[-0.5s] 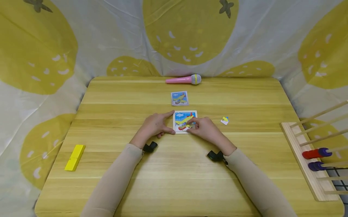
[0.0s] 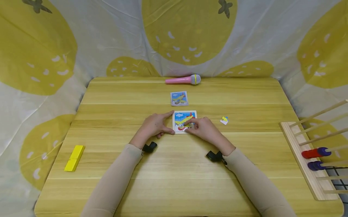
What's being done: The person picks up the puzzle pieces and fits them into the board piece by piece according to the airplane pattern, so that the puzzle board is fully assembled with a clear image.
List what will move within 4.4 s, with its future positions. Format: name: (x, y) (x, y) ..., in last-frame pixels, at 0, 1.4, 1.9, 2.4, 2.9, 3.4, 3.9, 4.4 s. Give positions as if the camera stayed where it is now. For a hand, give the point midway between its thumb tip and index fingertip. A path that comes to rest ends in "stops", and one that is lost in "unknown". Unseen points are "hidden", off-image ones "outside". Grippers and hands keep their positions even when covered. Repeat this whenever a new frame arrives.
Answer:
yellow, white and blue puzzle piece: (225, 121) hidden (224, 120) (225, 120) (224, 120) (211, 122) (193, 127) (191, 126)
right hand: (181, 129) (197, 119) (225, 121) (224, 123) (223, 122) (210, 124) (192, 129) (188, 128)

